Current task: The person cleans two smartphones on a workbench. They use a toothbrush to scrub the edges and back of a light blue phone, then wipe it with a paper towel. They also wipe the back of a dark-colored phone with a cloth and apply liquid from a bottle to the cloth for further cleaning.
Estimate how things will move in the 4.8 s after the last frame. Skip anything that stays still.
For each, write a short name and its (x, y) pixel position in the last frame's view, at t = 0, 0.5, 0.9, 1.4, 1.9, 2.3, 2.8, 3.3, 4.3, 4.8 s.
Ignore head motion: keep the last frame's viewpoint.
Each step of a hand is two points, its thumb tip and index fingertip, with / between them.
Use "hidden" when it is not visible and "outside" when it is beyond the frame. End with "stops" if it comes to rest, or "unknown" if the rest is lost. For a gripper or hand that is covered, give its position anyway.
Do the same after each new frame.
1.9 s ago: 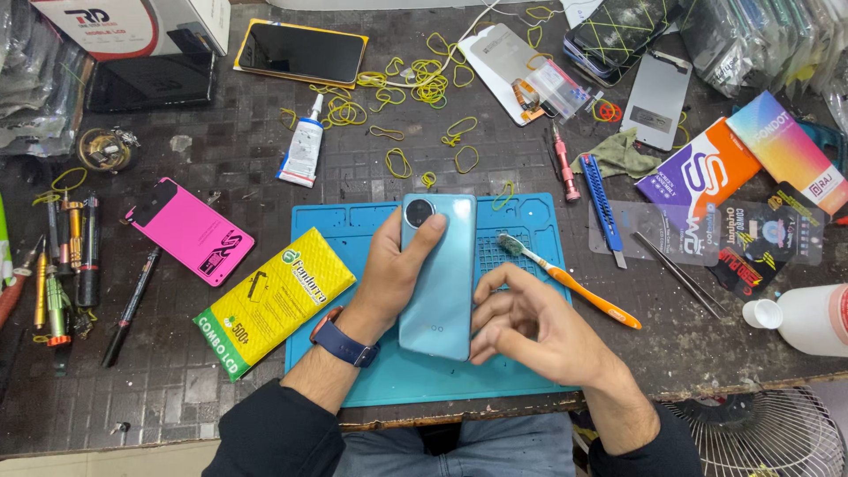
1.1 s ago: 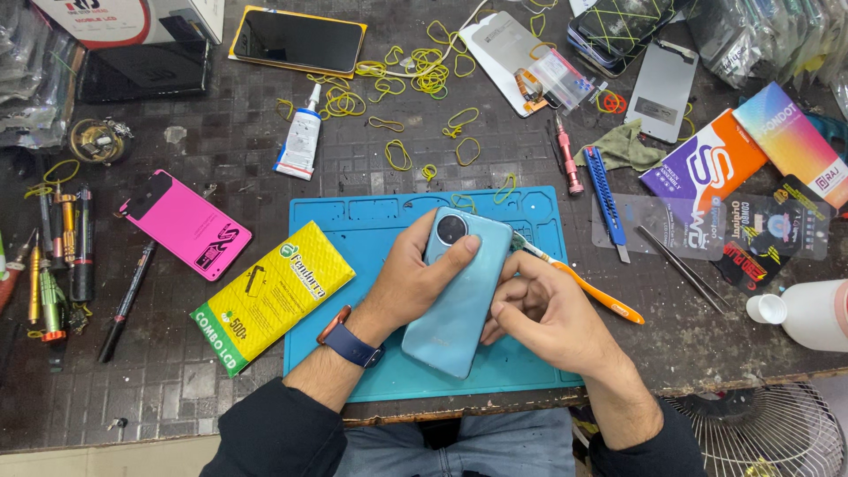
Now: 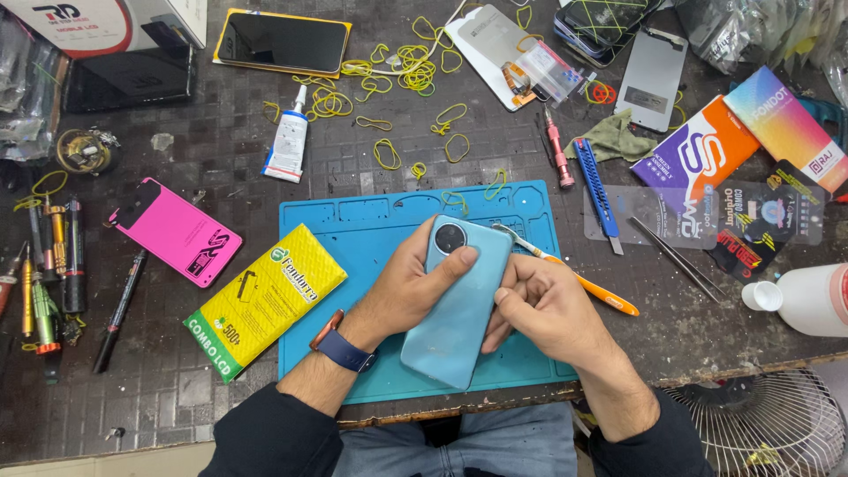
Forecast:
light blue smartphone: (456, 302) (454, 308) (450, 318) (449, 335) (448, 341) (447, 345) (442, 336) (454, 309) (454, 315) (457, 322)
left hand: (471, 255)/(472, 245) (478, 270)/(479, 254) (490, 304)/(480, 276) (481, 374)/(479, 311) (478, 387)/(484, 313) (480, 395)/(491, 308) (476, 365)/(485, 294) (489, 305)/(477, 260) (440, 257)/(493, 255) (447, 255)/(493, 250)
right hand: (497, 292)/(502, 304) (520, 265)/(512, 274) (522, 285)/(503, 267) (526, 322)/(493, 291) (523, 321)/(494, 292) (510, 314)/(492, 293) (519, 300)/(515, 271) (514, 271)/(518, 252) (519, 263)/(524, 249) (509, 268)/(519, 254)

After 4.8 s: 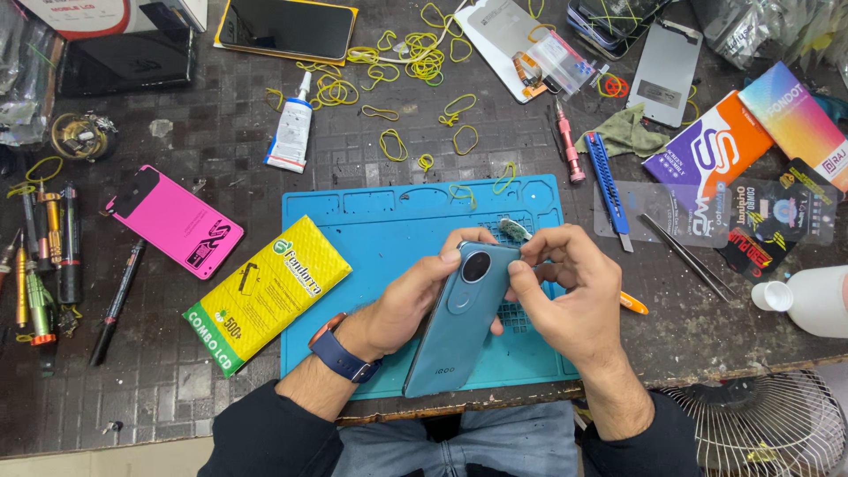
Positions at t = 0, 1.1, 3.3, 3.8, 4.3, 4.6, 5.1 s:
light blue smartphone: (461, 318) (459, 319) (446, 306) (441, 294) (442, 303) stops
black card with red and yellow print: (776, 220) (776, 220) hidden (753, 190) (765, 143) (749, 147) (818, 134)
left hand: (452, 249)/(498, 245) (457, 248)/(495, 246) (427, 344)/(498, 256) (423, 348)/(488, 250) (415, 362)/(486, 267) stops

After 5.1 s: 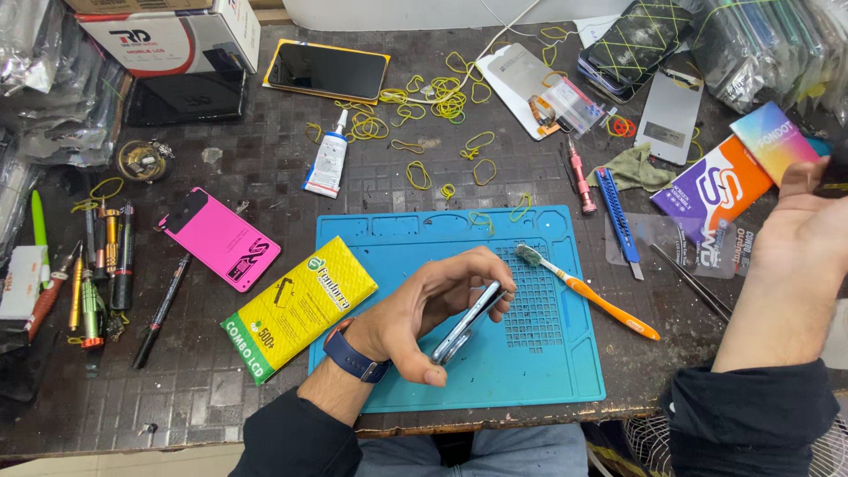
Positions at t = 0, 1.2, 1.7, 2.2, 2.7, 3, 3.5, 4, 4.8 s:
light blue smartphone: (464, 326) (467, 328) (469, 333) (467, 327) (473, 337) (475, 341) (484, 329) (459, 279) (379, 81)
black card with red and yellow print: (835, 172) (774, 100) (757, 102) (654, 178) (689, 208) (686, 272) (689, 225) (622, 169) (622, 169)
left hand: (438, 377)/(507, 293) (438, 383)/(508, 300) (436, 388)/(513, 306) (427, 376)/(511, 303) (436, 389)/(520, 307) (436, 396)/(513, 304) (447, 362)/(516, 291) (417, 209)/(478, 214) (351, 204)/(387, 192)
right hand: outside (729, 149)/(718, 153) (714, 156)/(710, 151) (570, 235)/(576, 217) (572, 274)/(593, 249) (563, 298)/(590, 274) (557, 281)/(582, 247) (561, 212)/(594, 172) (412, 93)/(398, 99)

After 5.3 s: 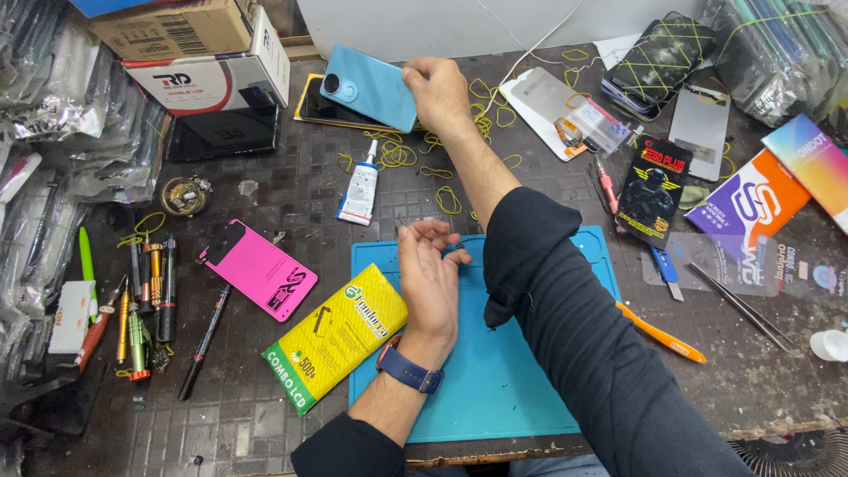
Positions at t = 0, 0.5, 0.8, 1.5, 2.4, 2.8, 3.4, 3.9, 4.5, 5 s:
dark navy smartphone: (223, 134) (223, 134) (217, 136) (252, 119) (477, 306) (503, 315) (506, 316) (493, 306) (497, 308) (514, 318)
black phone case with ornate ring holder: (223, 134) (223, 134) (217, 136) (252, 119) (478, 306) (507, 316) (509, 316) (499, 306) (503, 308) (519, 319)
left hand: (400, 231)/(435, 225) (397, 238)/(435, 222) (384, 247)/(419, 228) (397, 238)/(429, 220) (474, 312)/(491, 252) (531, 311)/(517, 266) (531, 307)/(518, 267) (494, 276)/(516, 271) (498, 276)/(525, 278) (539, 312)/(528, 267)
right hand: (408, 73)/(408, 66) (315, 127)/(307, 104) (271, 142)/(254, 114) (279, 89)/(294, 81) (528, 373)/(557, 321) (509, 407)/(529, 367) (521, 412)/(526, 369) (523, 392)/(531, 355) (528, 403)/(532, 373) (568, 401)/(567, 353)

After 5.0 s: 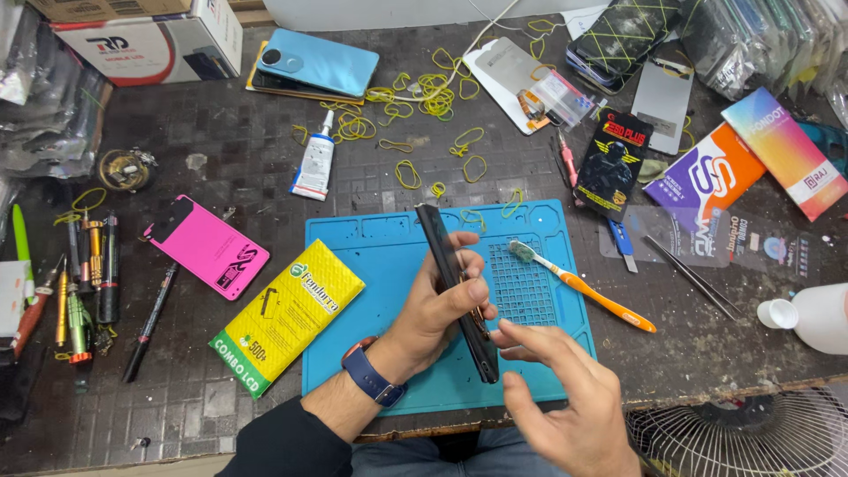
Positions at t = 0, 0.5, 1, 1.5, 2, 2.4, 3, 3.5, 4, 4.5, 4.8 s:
dark navy smartphone: (457, 293) (469, 282) (457, 293) (458, 295) (460, 309) (471, 336) (470, 344) (454, 329) stops
black phone case with ornate ring holder: (460, 293) (476, 282) (499, 272) (584, 224) (501, 150) (509, 140) stops
small green cloth: (652, 170) (652, 170) (652, 170) (652, 170) (652, 170) (652, 170) (652, 170) (652, 170) (659, 157) (743, 153) (512, 301)
left hand: (481, 286)/(479, 243) (504, 328)/(473, 248) (480, 339)/(476, 218) (438, 331)/(516, 251) (430, 339)/(540, 271) (458, 336)/(548, 343) (468, 359)/(482, 337) (463, 324)/(478, 297) (463, 321)/(478, 299) (467, 324)/(478, 295) (469, 327)/(480, 296)
right hand: (508, 374)/(507, 327) (512, 364)/(513, 330) (552, 335)/(557, 308) (685, 216)/(687, 208) (559, 180)/(562, 166) (543, 299)/(527, 273) (529, 339)/(534, 316) (509, 328)/(524, 312) (654, 171)/(671, 156) (724, 204)/(752, 203) (509, 320)/(513, 297)

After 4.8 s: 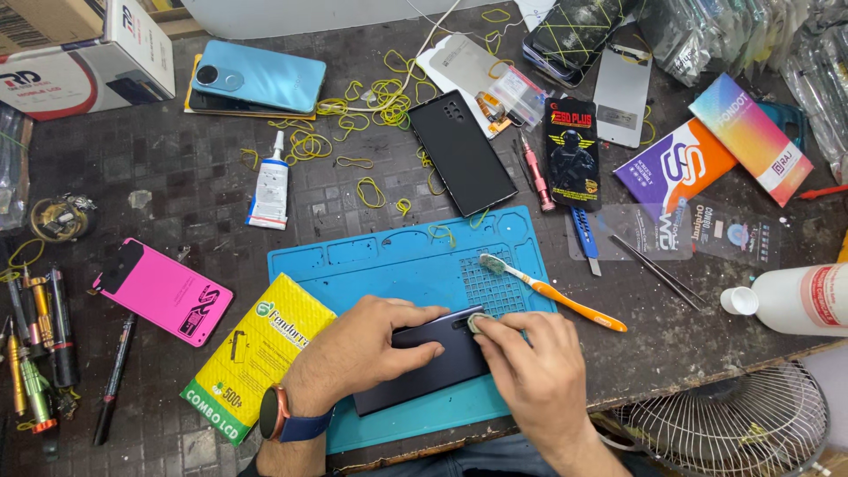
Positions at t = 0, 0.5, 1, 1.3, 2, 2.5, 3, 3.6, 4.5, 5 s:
dark navy smartphone: (424, 360) (421, 360) (423, 362) (422, 362) (420, 362) (419, 366) (417, 372) (417, 375) (407, 371) (407, 371)
small green cloth: (478, 322) (461, 322) (473, 313) (522, 326) (495, 311) (497, 313) (458, 340) (462, 338) (534, 367) (487, 374)
left hand: (439, 353)/(447, 317) (440, 353)/(443, 314) (438, 354)/(443, 316) (437, 355)/(443, 318) (436, 357)/(444, 321) (435, 358)/(446, 322) (434, 360)/(443, 319) (433, 365)/(444, 327) (422, 331)/(413, 325) (500, 424)/(486, 357)
right hand: (478, 341)/(479, 320) (467, 340)/(462, 318) (467, 337)/(462, 319) (508, 325)/(511, 312) (490, 321)/(488, 303) (502, 322)/(496, 305) (459, 355)/(456, 334) (466, 355)/(461, 336) (555, 346)/(548, 341) (506, 380)/(514, 367)

